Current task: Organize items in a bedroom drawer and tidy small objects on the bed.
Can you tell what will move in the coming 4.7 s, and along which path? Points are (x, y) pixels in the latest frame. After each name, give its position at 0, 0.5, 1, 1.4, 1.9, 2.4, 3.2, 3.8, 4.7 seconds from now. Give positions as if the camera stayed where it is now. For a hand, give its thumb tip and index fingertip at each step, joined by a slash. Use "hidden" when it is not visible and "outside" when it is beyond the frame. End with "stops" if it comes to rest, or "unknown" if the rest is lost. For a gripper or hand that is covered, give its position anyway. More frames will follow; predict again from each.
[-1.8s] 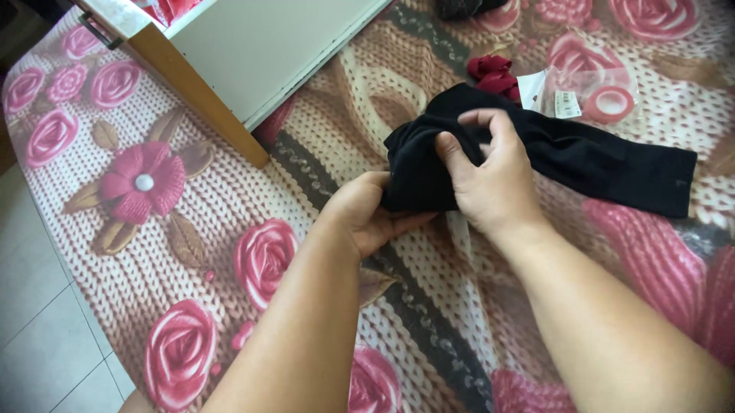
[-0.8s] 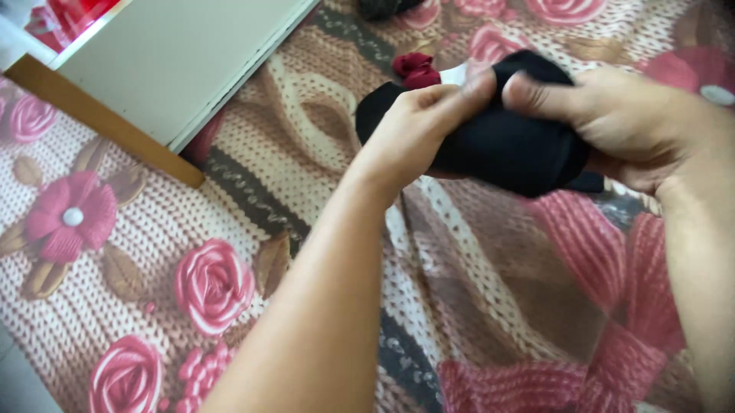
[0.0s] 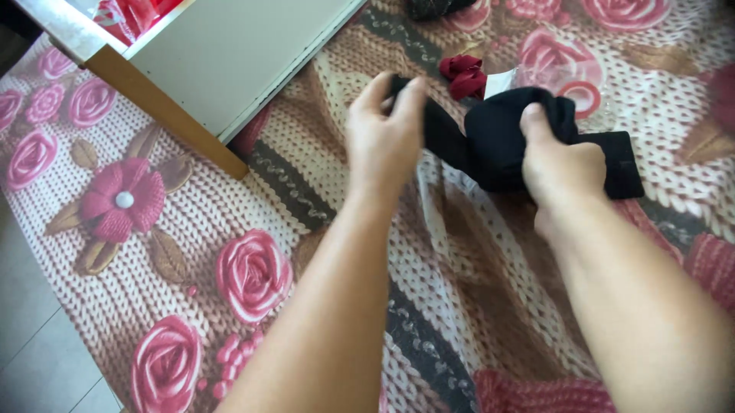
black garment: (505, 140) (551, 130) (522, 153) (500, 135) (507, 76) (471, 135) (442, 160) (400, 142) (398, 136)
left hand: (425, 82)/(420, 85) (583, 137)/(556, 120) (492, 85)/(505, 104) (493, 107)/(490, 114) (393, 60)/(487, 108) (405, 76)/(450, 81) (382, 106)/(416, 92) (383, 130)/(341, 124) (409, 113)/(377, 128)
right hand: (530, 109)/(563, 153) (510, 147)/(494, 151) (530, 128)/(514, 143) (525, 106)/(507, 107) (499, 83)/(495, 26) (473, 145)/(449, 100) (446, 129)/(425, 144) (439, 107)/(441, 117) (422, 131)/(418, 139)

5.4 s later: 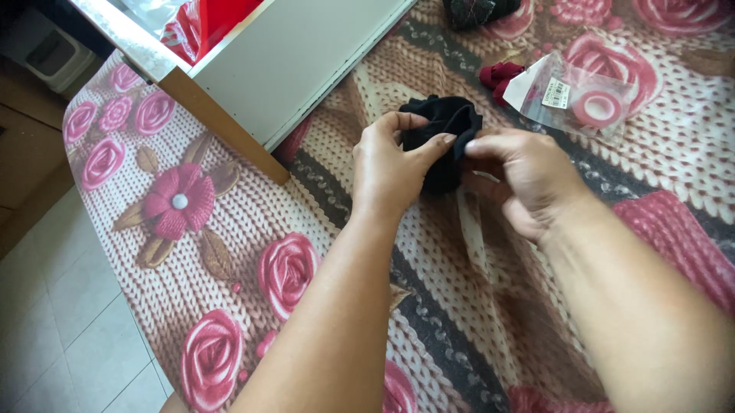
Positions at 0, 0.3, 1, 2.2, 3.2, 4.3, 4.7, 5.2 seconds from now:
black garment: (442, 138) (432, 136) (418, 118) (460, 100) outside outside outside outside
dark argyle rolled socks: (480, 11) (480, 11) (480, 11) (480, 11) (480, 11) (480, 11) (480, 11) (501, 0)
left hand: (453, 141)/(419, 129) (434, 138)/(397, 126) (368, 117)/(389, 122) (387, 11)/(385, 53) outside (301, 8)/outside outside (497, 35)/outside
right hand: (470, 146)/(462, 141) (464, 139)/(459, 135) (456, 99)/(437, 114) (492, 45)/(468, 33) outside (300, 9)/outside outside (533, 31)/(543, 18)

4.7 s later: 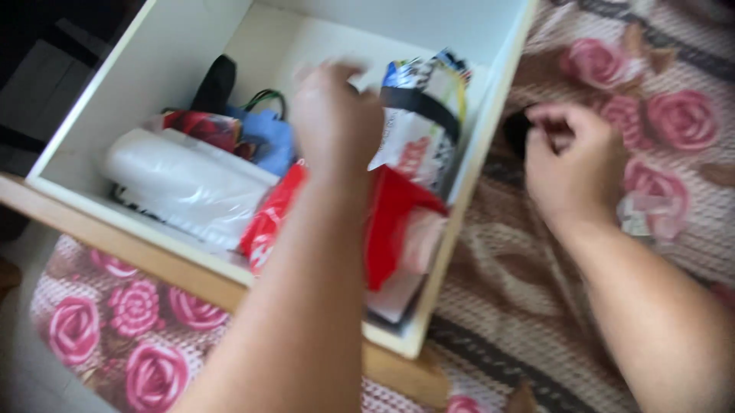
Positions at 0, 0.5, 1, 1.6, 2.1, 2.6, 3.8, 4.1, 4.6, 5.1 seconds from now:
black garment: (331, 118) (343, 109) stops
dark argyle rolled socks: (519, 132) (552, 133) (615, 42) (326, 122) (325, 153) stops
dark red scrunchie: (596, 216) (596, 216) (596, 216) (596, 216) (596, 216) (677, 233) outside hidden hidden hidden
clear packet with red tape roll: (649, 215) (649, 215) (649, 215) (649, 215) (625, 222) (603, 228) outside outside hidden hidden
left hand: (383, 99)/(375, 88) (546, 154)/(536, 86) (588, 17)/(504, 11) (349, 133)/(320, 109) (598, 197)/(569, 177) (618, 226)/(571, 231) unknown
right hand: (533, 122)/(531, 116) (626, 193)/(623, 174) (614, 56)/(655, 17) (405, 108)/(395, 99) (591, 209)/(634, 159) (650, 234)/(654, 218) outside unknown

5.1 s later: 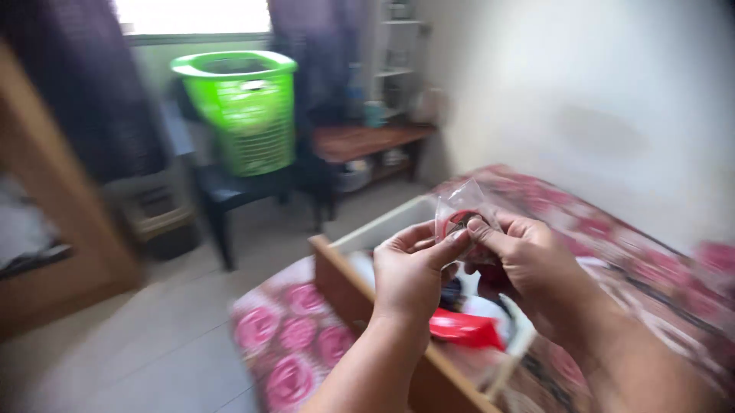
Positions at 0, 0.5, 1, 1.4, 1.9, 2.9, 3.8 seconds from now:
dark red scrunchie: (494, 279) (282, 288) (421, 321) (281, 286) outside outside hidden
clear packet with red tape roll: (465, 220) (230, 259) (408, 287) (236, 255) outside outside hidden
left hand: (462, 234)/(455, 228) (195, 256)/(161, 238) (380, 298)/(375, 288) (235, 271)/(239, 264) outside outside unknown
right hand: (474, 219)/(461, 234) (264, 251)/(254, 249) (416, 282)/(408, 281) (266, 250)/(260, 250) outside outside unknown

